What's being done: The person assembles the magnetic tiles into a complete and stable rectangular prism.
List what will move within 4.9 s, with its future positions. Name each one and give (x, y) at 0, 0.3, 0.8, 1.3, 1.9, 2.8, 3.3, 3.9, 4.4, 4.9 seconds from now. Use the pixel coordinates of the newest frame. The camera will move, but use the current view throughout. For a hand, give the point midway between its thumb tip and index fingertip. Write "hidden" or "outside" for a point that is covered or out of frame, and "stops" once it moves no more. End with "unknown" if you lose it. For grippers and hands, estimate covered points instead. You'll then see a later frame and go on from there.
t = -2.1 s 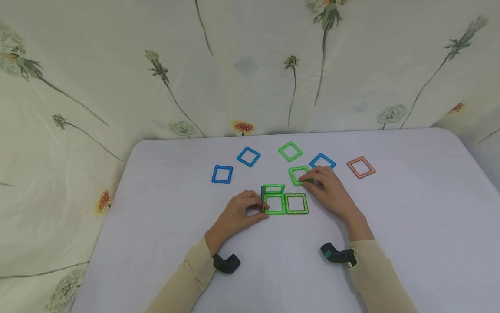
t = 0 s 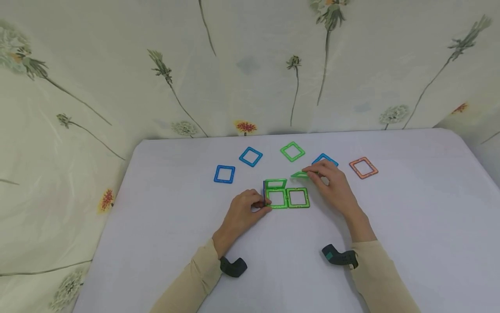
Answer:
right hand: (313, 173) (313, 174) (310, 175) (309, 175) (309, 176) (307, 178) stops

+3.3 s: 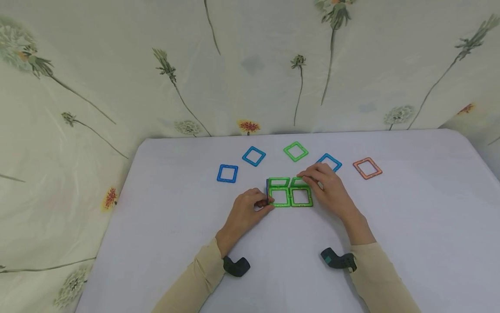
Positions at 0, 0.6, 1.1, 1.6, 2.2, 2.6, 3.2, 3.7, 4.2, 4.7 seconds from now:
right hand: (310, 179) (309, 178) (308, 178) (307, 177) (306, 177) (309, 174) (319, 168) (311, 160) (308, 163) (307, 164)

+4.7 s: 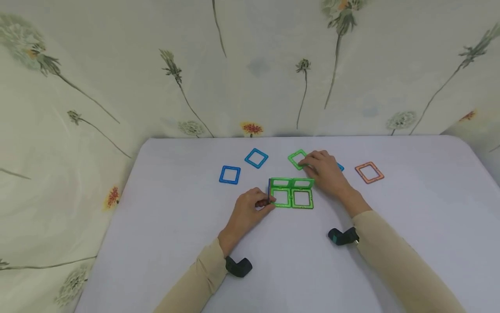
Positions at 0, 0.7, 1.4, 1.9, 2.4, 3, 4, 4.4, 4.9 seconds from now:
green square magnetic tile: (300, 159) (316, 152) (325, 163) (325, 169) (328, 176) (325, 177) (320, 180) stops
partly built green magnetic tile box: (291, 196) (289, 190) (288, 187) stops
left hand: (283, 202) (282, 198) (283, 195) (281, 191) stops
right hand: (309, 166) (327, 154) (337, 157) (339, 161) (340, 166) (338, 168) (332, 170) (330, 171) (328, 170)

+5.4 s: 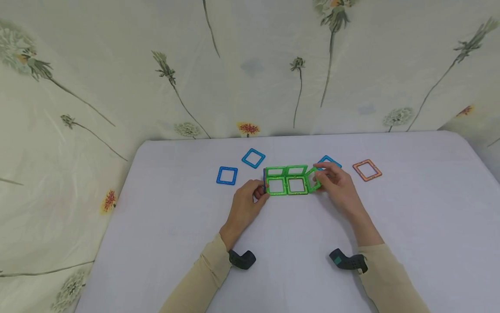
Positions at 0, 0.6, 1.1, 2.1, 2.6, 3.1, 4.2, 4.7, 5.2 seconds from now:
right hand: (322, 169) (321, 169) (320, 169) (317, 168) (317, 169) (317, 168) (340, 161) (351, 159) (358, 162)

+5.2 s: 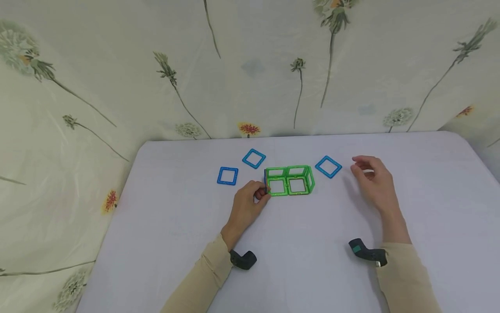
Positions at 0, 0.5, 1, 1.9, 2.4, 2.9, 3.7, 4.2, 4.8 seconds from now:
orange and blue square magnetic tile: (367, 170) (367, 170) (367, 170) (367, 170) (367, 170) (366, 169) (368, 167) (360, 174) (354, 172)
right hand: (358, 162) (363, 166) (371, 169) (368, 174) (368, 174) (369, 175) (379, 166) (375, 167) (369, 166)

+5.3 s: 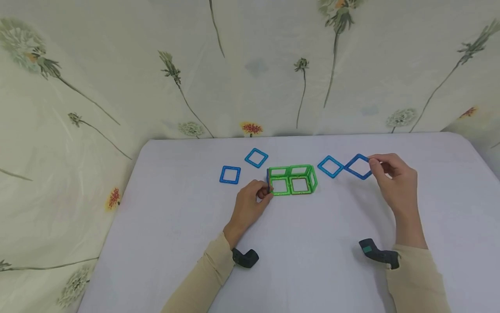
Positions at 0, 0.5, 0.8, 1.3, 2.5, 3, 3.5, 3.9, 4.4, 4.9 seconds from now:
orange and blue square magnetic tile: (360, 167) (359, 165) (356, 163) (350, 160) (333, 164) (321, 169) (314, 172) (308, 174) (300, 176) (296, 181)
right hand: (375, 159) (374, 156) (372, 157) (368, 157) (351, 162) (337, 166) (330, 170) (324, 173) (317, 176) (310, 180)

